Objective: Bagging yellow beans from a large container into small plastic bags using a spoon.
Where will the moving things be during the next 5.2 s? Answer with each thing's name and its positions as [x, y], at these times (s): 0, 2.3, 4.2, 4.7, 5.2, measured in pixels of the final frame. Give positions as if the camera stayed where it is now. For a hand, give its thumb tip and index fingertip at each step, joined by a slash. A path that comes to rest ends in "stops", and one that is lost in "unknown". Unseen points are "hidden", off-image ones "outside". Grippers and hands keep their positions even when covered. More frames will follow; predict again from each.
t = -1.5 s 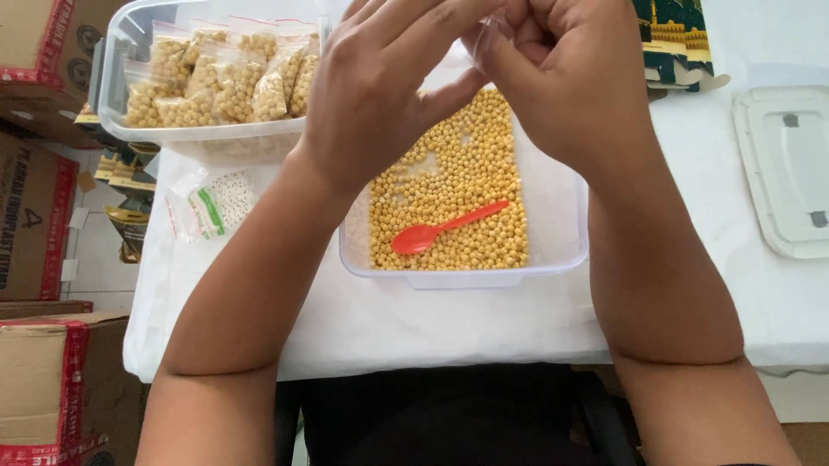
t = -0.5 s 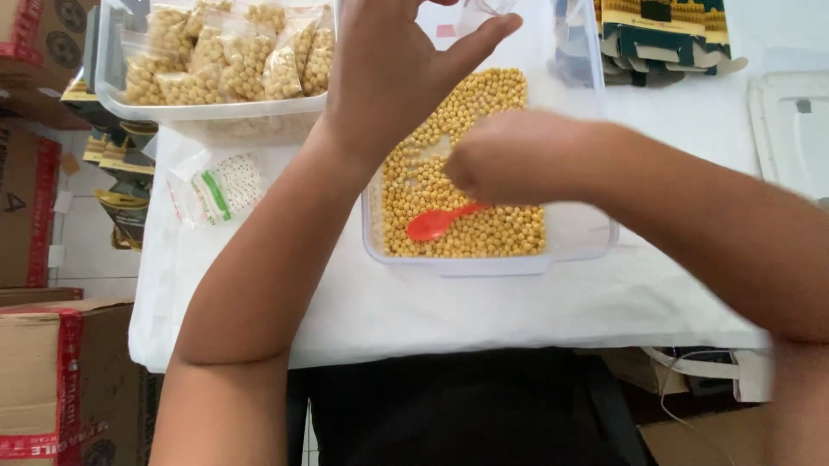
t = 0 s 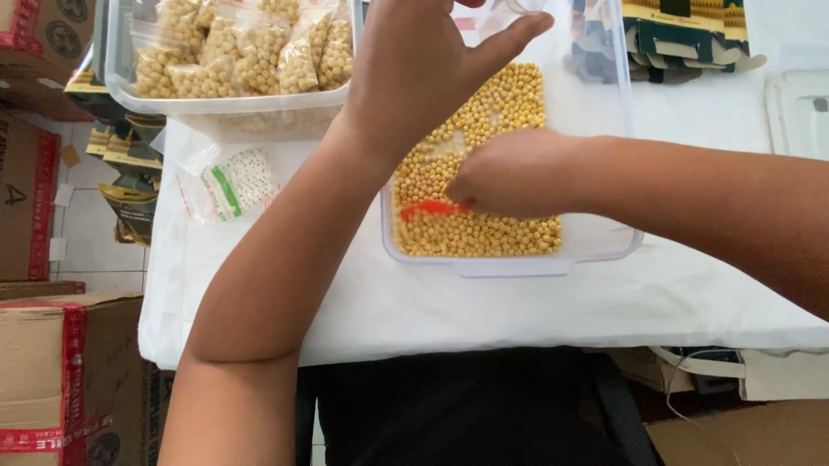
red plastic spoon: [453, 208] [604, 95] hidden hidden outside
small clear zip bag: [508, 16] [517, 4] [527, 58] [528, 65] [525, 42]
left hand: [539, 18]/[481, 3] [546, 24]/[513, 2] [574, 80]/[537, 58] [559, 100]/[546, 41] [556, 59]/[546, 26]
right hand: [484, 195]/[499, 204] [665, 78]/[624, 97] unknown

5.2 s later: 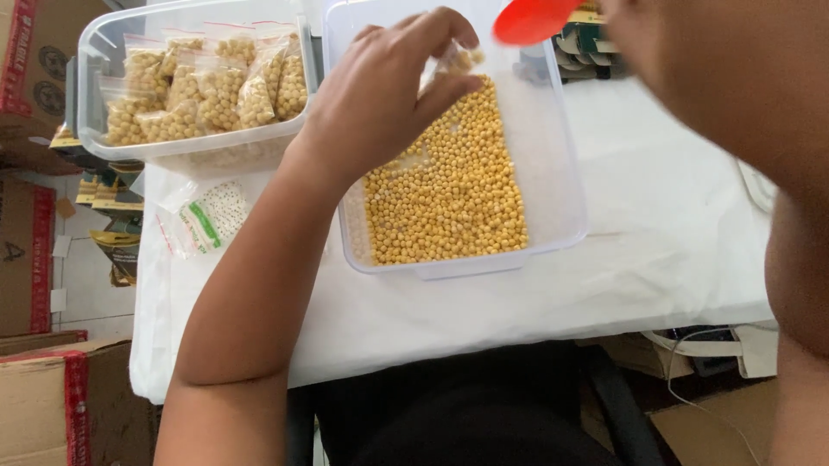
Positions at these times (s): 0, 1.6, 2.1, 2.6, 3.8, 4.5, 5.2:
red plastic spoon: [560, 6] [557, 45] [559, 56] [561, 68] [458, 209] stops
small clear zip bag: [452, 65] [457, 80] [455, 83] [455, 79] [452, 49] [463, 61] [266, 1]
left hand: [482, 77]/[469, 49] [488, 111]/[480, 57] [490, 112]/[481, 58] [488, 95]/[472, 61] outside/[436, 18] [455, 14]/[439, 41] outside
right hand: [599, 33]/[602, 39] [578, 35]/[586, 38] unknown

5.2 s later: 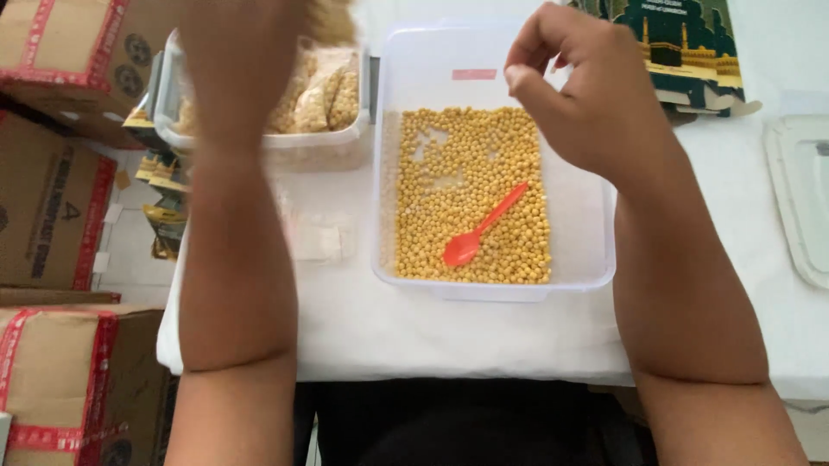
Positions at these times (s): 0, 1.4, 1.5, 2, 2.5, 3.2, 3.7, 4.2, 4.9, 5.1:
small clear zip bag: [329, 21] hidden hidden hidden [241, 58] stops
small clear zip bag: hidden [317, 239] [317, 237] [311, 161] [520, 51] [493, 91] [500, 71] [502, 85] [516, 82] [516, 84]
left hand: outside/[325, 8] [297, 259]/[303, 259] [300, 261]/[301, 262] [315, 154]/[298, 155] unknown
right hand: [518, 69]/[519, 79] [471, 125]/[496, 128] [471, 126]/[496, 128] [466, 119]/[489, 116] [537, 40]/[533, 51] [484, 81]/[501, 93] [504, 63]/[519, 77] [513, 83]/[511, 91] [508, 61]/[526, 85] [504, 65]/[532, 89]

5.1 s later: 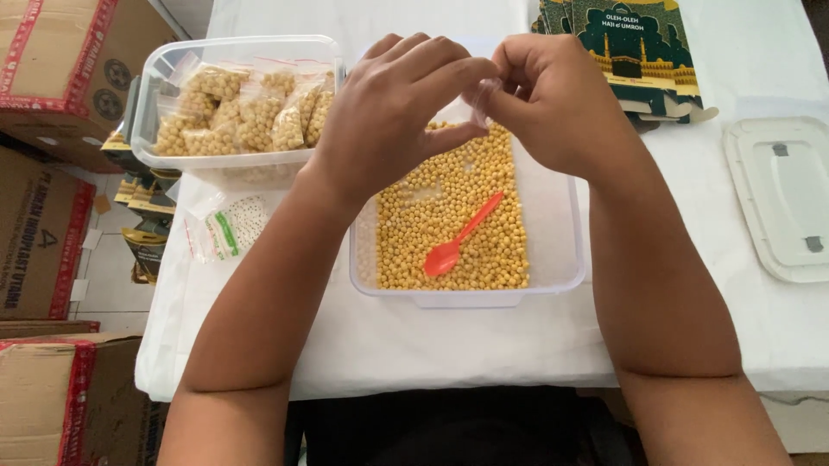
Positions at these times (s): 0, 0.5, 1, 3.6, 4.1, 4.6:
red plastic spoon: [459, 241] [459, 241] [459, 243] hidden [435, 249] [439, 235]
small clear zip bag: [479, 101] [455, 95] [455, 78] [454, 110] [439, 76] [432, 83]
left hand: [489, 118]/[484, 77] [493, 111]/[478, 71] [477, 105]/[454, 68] [479, 134]/[472, 93] [469, 90]/[440, 80] [458, 76]/[435, 75]
right hand: [466, 84]/[494, 106] [482, 94]/[502, 96] [480, 218]/[483, 229] unknown

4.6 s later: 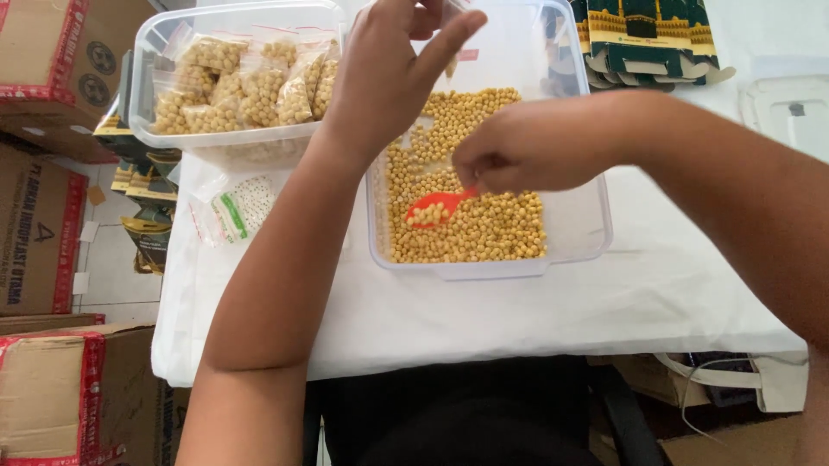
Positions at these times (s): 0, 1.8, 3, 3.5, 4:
red plastic spoon: [457, 199] [583, 12] [544, 103] hidden hidden
small clear zip bag: [448, 32] [463, 39] [466, 42] [477, 62] [471, 45]
left hand: [480, 20]/[452, 23] [499, 50]/[480, 29] [504, 57]/[477, 26] [521, 87]/[495, 39] [504, 61]/[481, 36]
right hand: [481, 184]/[498, 199] [682, 73]/[656, 87] [569, 89]/[561, 102] unknown

